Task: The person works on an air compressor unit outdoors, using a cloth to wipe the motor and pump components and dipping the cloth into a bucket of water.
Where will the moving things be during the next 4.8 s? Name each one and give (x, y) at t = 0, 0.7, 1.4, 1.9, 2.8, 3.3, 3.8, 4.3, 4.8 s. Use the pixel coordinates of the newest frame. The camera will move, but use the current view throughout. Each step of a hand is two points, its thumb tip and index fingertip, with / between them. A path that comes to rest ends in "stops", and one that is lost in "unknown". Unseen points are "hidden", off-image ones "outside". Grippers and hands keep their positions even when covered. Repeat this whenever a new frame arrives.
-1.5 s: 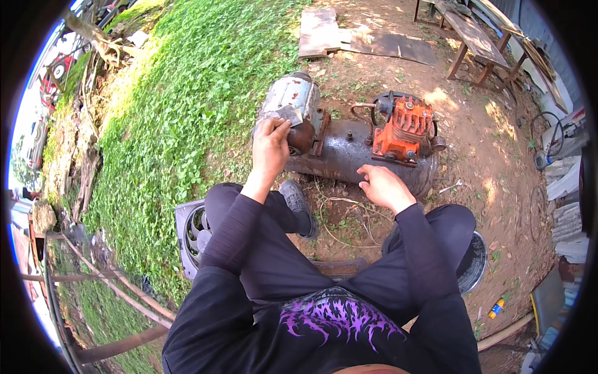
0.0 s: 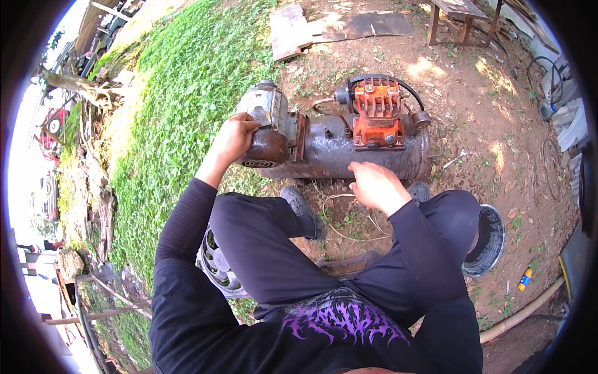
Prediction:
small gray-brown abrasive cloth: (261, 117) (243, 115) (263, 79) (282, 60) (283, 86) (284, 86) (279, 89) (259, 89) (279, 91)
left hand: (255, 129)/(258, 125) (235, 114)/(235, 111) (257, 85)/(257, 85) (279, 65)/(278, 69) (276, 83)/(275, 83) (275, 85)/(274, 86) (272, 86)/(272, 86) (253, 91)/(252, 92) (269, 89)/(271, 89)
right hand: (357, 183)/(359, 174) (355, 179)/(355, 166) (351, 175)/(351, 162) (347, 176)/(348, 162) (350, 171)/(351, 165) (355, 171)/(356, 165) (351, 173)/(353, 163) (342, 177)/(344, 163) (345, 177)/(346, 163)

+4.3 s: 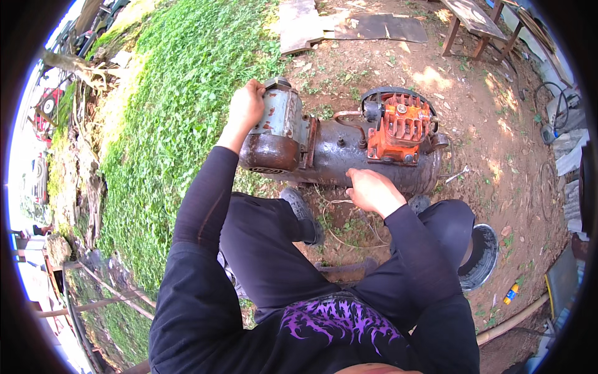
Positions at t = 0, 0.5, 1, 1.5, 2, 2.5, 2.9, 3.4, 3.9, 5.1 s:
small gray-brown abrasive cloth: (269, 88) (292, 92) (343, 155) (426, 138) (468, 247) (450, 252) (457, 257) (487, 98) (284, 101) (251, 113)
left hand: (262, 89)/(261, 90) (281, 90)/(283, 89) (334, 159)/(337, 157) (321, 162)/(322, 151) (332, 200)/(330, 196) (325, 214)/(323, 208) (336, 199)/(332, 189) (356, 199)/(351, 180) (329, 221)/(336, 216) (355, 225)/(362, 211)
right hand: (352, 191)/(354, 175) (355, 190)/(356, 175) (350, 181)/(362, 153) (430, 150)/(440, 142) (469, 252)/(470, 250) (457, 254)/(457, 255) (460, 258)/(462, 249) (488, 90)/(482, 81) (296, 103)/(271, 102) (250, 117)/(250, 110)

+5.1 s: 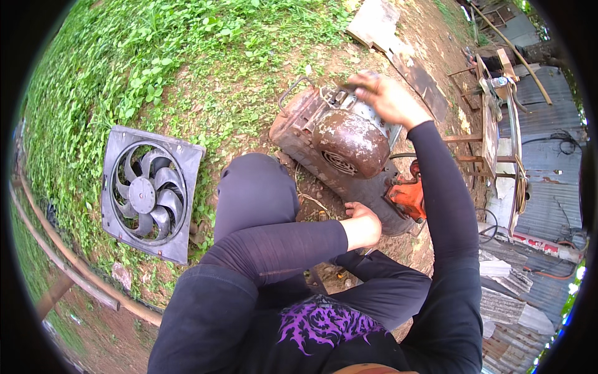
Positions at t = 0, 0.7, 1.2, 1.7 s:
small gray-brown abrasive cloth: (355, 85) (362, 78) (386, 92) (396, 108)
right hand: (356, 91)/(351, 80) (364, 82)/(359, 72) (388, 102)/(383, 85) (396, 118)/(391, 100)

